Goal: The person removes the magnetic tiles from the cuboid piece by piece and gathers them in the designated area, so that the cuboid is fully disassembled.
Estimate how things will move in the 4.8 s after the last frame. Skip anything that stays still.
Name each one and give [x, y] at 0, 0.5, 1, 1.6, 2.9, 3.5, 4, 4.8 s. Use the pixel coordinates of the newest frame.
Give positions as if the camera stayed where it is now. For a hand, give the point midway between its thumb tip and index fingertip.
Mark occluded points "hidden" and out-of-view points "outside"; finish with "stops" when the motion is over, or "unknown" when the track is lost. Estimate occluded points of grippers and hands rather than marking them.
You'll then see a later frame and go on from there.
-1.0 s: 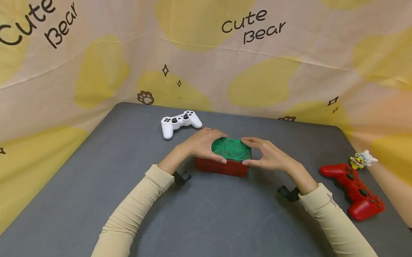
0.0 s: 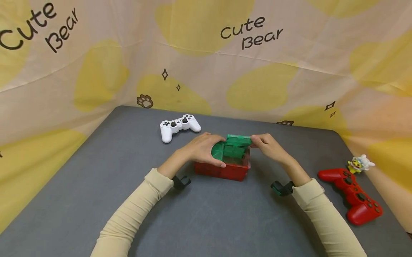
green square magnetic tile: [239, 140] [240, 131] [254, 124] [251, 129] stops
pink square magnetic tile: [248, 159] [248, 159] [248, 159] [248, 159] [248, 159] [248, 159] [249, 156] [268, 145]
right hand: [246, 142] [247, 133] [261, 127] [258, 130] [261, 128] [255, 136] [246, 154] [277, 137]

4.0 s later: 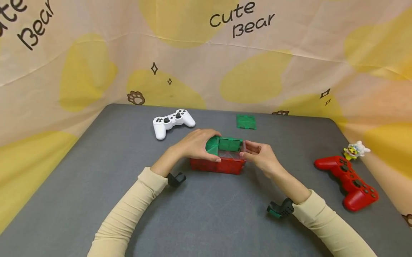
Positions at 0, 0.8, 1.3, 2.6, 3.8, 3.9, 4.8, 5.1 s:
pink square magnetic tile: [244, 150] [263, 137] [274, 118] [269, 123] stops
red square magnetic tile: [230, 166] [230, 166] [230, 166] [230, 166] [230, 166] [229, 166] [237, 153] [256, 124]
right hand: [241, 147] [272, 128] [282, 115] [277, 121] [235, 158] [233, 160] [241, 154] [265, 122]

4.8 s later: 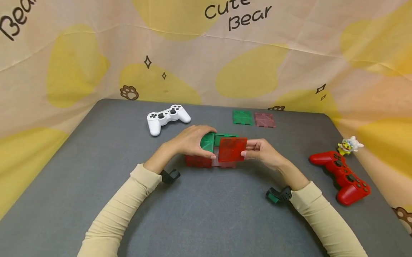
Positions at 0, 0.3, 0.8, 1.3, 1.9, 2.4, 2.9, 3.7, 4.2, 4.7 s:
red square magnetic tile: [232, 149] [252, 120] [287, 110] [290, 121] stops
right hand: [236, 151] [261, 118] [293, 111] [298, 121] [300, 121] [301, 121] [297, 110] [232, 139] [233, 137] [233, 132]

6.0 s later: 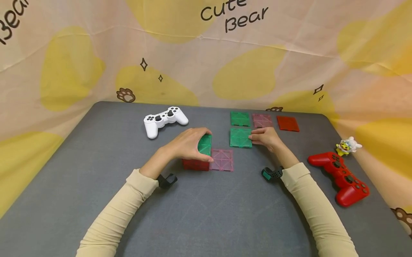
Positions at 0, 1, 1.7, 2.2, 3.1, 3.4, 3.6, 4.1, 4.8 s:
pink square magnetic tile: [222, 160] [222, 160] [221, 160] [221, 159] [253, 133] [263, 136] [268, 137] [267, 139] [268, 141]
right hand: [249, 134] [237, 139] [220, 160] [221, 160] [259, 127] [269, 130] [274, 132] [275, 135] [255, 130]

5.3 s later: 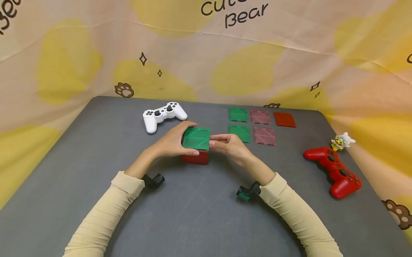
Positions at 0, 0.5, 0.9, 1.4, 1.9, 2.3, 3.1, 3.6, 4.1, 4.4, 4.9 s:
green square magnetic tile: [196, 138] [196, 139] [202, 137] [259, 116] [297, 126] [294, 137] [288, 139] [282, 134] [281, 133] [283, 133] [294, 143]
right hand: [209, 141] [205, 141] [209, 136] [265, 115] [305, 124] [304, 132] [302, 132] [274, 134] [273, 136] [274, 137] [274, 132]

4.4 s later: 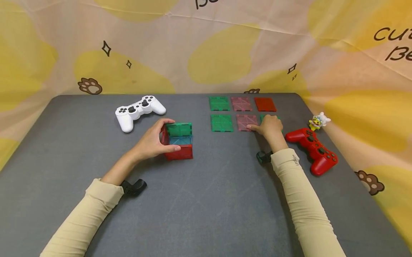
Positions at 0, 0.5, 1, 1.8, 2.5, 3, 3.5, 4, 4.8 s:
green square magnetic tile: [263, 118] [276, 127] stops
red square magnetic tile: [180, 153] [180, 153] [180, 153] [185, 149] [215, 137] [226, 141] [225, 144] [225, 148] [221, 151]
right hand: [256, 125] [255, 119] [190, 143] [191, 146] [222, 129] [233, 136] [232, 141] [233, 144] [188, 127]

